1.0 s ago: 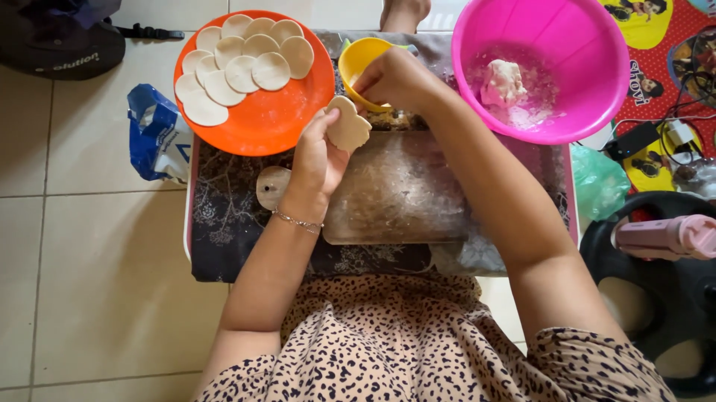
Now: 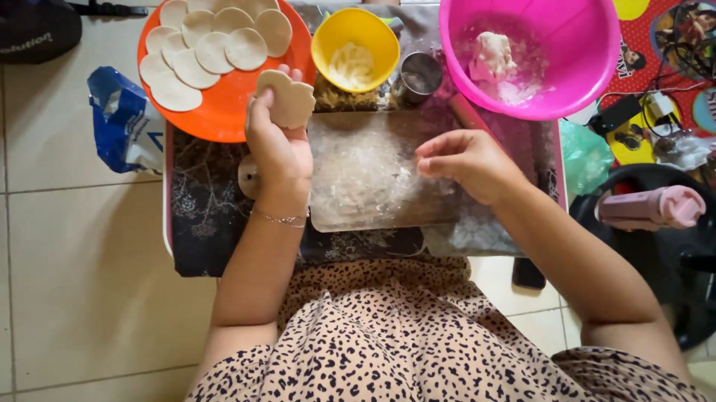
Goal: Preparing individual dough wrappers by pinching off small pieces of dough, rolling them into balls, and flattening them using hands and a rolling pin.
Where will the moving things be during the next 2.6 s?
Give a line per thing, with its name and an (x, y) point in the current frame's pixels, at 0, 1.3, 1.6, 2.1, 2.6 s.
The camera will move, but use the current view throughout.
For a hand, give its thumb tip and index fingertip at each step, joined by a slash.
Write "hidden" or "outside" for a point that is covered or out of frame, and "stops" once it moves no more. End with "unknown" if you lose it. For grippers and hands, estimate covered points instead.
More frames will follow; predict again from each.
flattened piece of dough: (288, 99) (292, 99) (292, 99) (304, 87) (310, 86)
left hand: (263, 84)/(268, 92) (269, 92)/(280, 69) (269, 92)/(279, 71) (289, 83)/(296, 72) (298, 86)/(304, 78)
right hand: (423, 167)/(424, 148) (441, 137)/(435, 126) (353, 213)/(364, 154) (391, 215)/(404, 169) (390, 194)/(409, 148)

